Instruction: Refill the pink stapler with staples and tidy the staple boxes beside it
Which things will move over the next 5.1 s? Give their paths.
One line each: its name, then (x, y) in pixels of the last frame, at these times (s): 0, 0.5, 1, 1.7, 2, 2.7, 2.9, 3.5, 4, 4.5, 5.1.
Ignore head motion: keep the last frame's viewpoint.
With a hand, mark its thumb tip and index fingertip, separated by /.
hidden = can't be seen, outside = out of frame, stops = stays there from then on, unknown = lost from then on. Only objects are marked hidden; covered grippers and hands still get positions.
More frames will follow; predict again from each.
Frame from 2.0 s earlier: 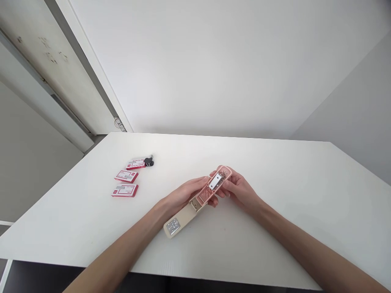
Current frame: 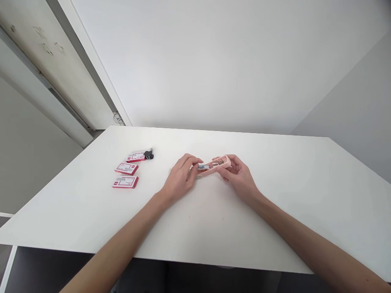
pink and cream stapler: (208, 168) (206, 168) (207, 162) (206, 161) (205, 162) (204, 162) (200, 159) stops
red and white staple box: (125, 182) (125, 182) (125, 182) (128, 184) (129, 185) (142, 182) (162, 180) (207, 178) (204, 179) (202, 178) (204, 172)
left hand: (196, 166)/(202, 164) (189, 159)/(194, 158) (173, 153)/(175, 152) (139, 181)/(121, 168) (141, 189)/(122, 177) (151, 190)/(134, 178) (172, 188)/(154, 171) (212, 190)/(211, 168) (212, 191)/(208, 172) (212, 190)/(207, 172) (206, 180)/(204, 167)
right hand: (217, 167)/(219, 163) (219, 166)/(221, 160) (226, 160)/(230, 154) (219, 166)/(225, 158) (218, 167)/(224, 160) (218, 168)/(222, 161) (223, 165)/(225, 161) (211, 178)/(204, 180) (210, 175)/(206, 175) (210, 173)/(207, 176) (215, 170)/(212, 172)

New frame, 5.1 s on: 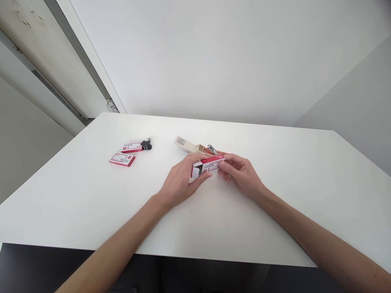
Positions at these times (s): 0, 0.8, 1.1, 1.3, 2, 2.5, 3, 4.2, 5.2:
red and white staple box: (208, 165) (214, 157) (214, 161) (215, 163) (215, 168) (219, 169) (220, 170) (212, 168) (122, 174)
left hand: (210, 173)/(208, 159) (200, 169)/(207, 156) (207, 172)/(207, 160) (211, 176)/(210, 161) (213, 182)/(212, 169) (212, 183)/(209, 184) (213, 183)/(210, 183) (210, 180)/(208, 166) (111, 169)/(105, 164)
right hand: (219, 163)/(215, 164) (227, 159)/(223, 158) (227, 155)/(227, 156) (226, 157)/(224, 151) (227, 160)/(221, 155) (226, 167)/(218, 162) (226, 169)/(219, 165) (222, 169)/(214, 160) (209, 195)/(201, 185)

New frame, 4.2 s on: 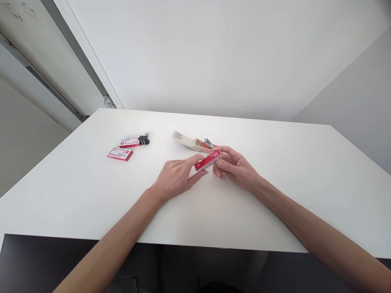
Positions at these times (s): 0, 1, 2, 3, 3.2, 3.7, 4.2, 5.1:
pink and cream stapler: (198, 145) (198, 145) (198, 145) (201, 144) (201, 144) (200, 145) (201, 151) (203, 155)
red and white staple box: (208, 160) (119, 168) stops
small silver strip of staples: (196, 176) (196, 176) (200, 177) (216, 152) (217, 153) (220, 147) (217, 147) (215, 150)
left hand: (206, 172)/(203, 159) (108, 163)/(102, 158) (177, 150)/(179, 143) (185, 146)/(183, 138) (185, 148)/(184, 141) (186, 151)/(185, 145) (190, 156)/(188, 150) (191, 159)/(190, 152)
right hand: (217, 162)/(210, 153) (205, 187)/(197, 178) (203, 180)/(199, 176) (219, 154)/(212, 150) (219, 151)/(215, 153) (222, 146)/(217, 144) (219, 147)/(215, 146) (221, 149)/(216, 147)

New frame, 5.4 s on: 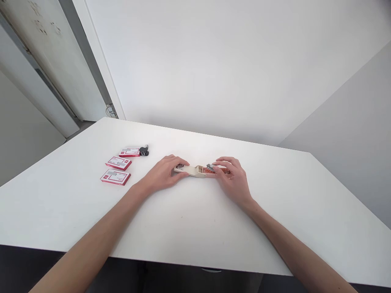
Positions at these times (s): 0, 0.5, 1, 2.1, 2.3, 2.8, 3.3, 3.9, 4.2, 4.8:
pink and cream stapler: (200, 171) (199, 171) (199, 165) (205, 171) (205, 171) (206, 173) (203, 174) (202, 173) (201, 173) (213, 166)
left hand: (189, 174)/(188, 167) (188, 173)/(189, 167) (187, 169)/(185, 163) (193, 177)/(191, 157) (194, 179)/(192, 159) (197, 184)/(195, 161) (199, 186)/(197, 162) (197, 182)/(200, 158) (196, 180)/(201, 164) (174, 157)/(168, 143)
right hand: (216, 167)/(212, 166) (214, 169)/(209, 168) (227, 159)/(227, 156) (218, 165)/(215, 162) (216, 166)/(214, 166) (211, 172)/(210, 164) (206, 178)/(205, 170) (205, 178)/(202, 165) (205, 178)/(201, 165) (212, 172)/(214, 157)

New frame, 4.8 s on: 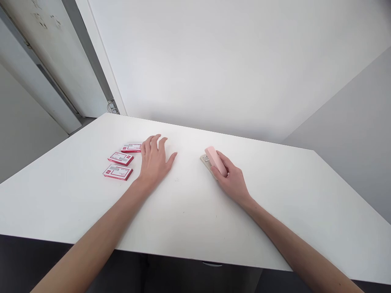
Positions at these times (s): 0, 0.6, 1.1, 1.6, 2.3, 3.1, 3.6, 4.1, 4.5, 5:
pink and cream stapler: (214, 162) (215, 161) (213, 162) (209, 165) (208, 166) (204, 169) (201, 171) stops
red and white staple box: (117, 172) (117, 172) (88, 194) (146, 181) (167, 179) (169, 182) (177, 177) (188, 176) stops
red and white staple box: (120, 158) (125, 167) (129, 174) (150, 177) (180, 181) (178, 179) (188, 175) (193, 177) (190, 185) (190, 185)
red and white staple box: (131, 147) (131, 147) (134, 165) (183, 175) (198, 180) (198, 180) (195, 179) (195, 187) (190, 189) (190, 189)
left hand: (176, 153)/(169, 139) (155, 150)/(139, 136) (140, 173)/(133, 162) (180, 183)/(183, 172) (182, 194)/(182, 164) (188, 194)/(183, 167) (197, 189)/(189, 162) (208, 196)/(201, 154) (182, 159)/(179, 152) (191, 167)/(185, 158)
right hand: (214, 168)/(216, 153) (214, 170)/(214, 153) (214, 171)/(213, 154) (208, 177)/(208, 156) (207, 174)/(209, 156) (204, 178)/(206, 156) (203, 180)/(204, 156) (205, 177)/(202, 158) (205, 176)/(203, 159) (204, 178)/(202, 159)

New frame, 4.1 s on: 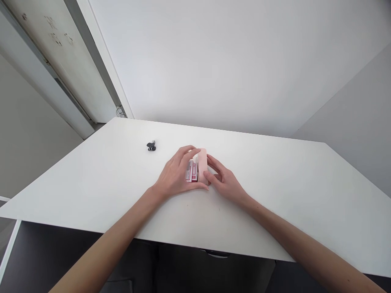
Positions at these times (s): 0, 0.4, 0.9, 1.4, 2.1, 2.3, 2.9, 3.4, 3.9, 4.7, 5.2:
red and white staple box: (194, 172) (192, 180) stops
black binder clips: (151, 146) (151, 146) (151, 146) (151, 146) (151, 146) (157, 146) (185, 158) (191, 158) stops
left hand: (209, 189)/(201, 150) (183, 155)/(181, 149) (192, 162)/(187, 155) (190, 158)/(188, 156) (164, 155)/(155, 143) (164, 155)/(159, 144) (173, 165)/(189, 156) (175, 168)/(191, 153) (174, 166)/(186, 152) (139, 162)/(147, 153) (130, 163)/(136, 154)
right hand: (206, 171)/(203, 153) (206, 170)/(204, 154) (204, 173)/(203, 154) (204, 173)/(202, 155) (206, 172)/(203, 156) (206, 172)/(203, 156) (205, 173)/(203, 156) (204, 174)/(202, 157) (205, 173)/(203, 156) (185, 211)/(172, 201) (151, 169)/(163, 156)

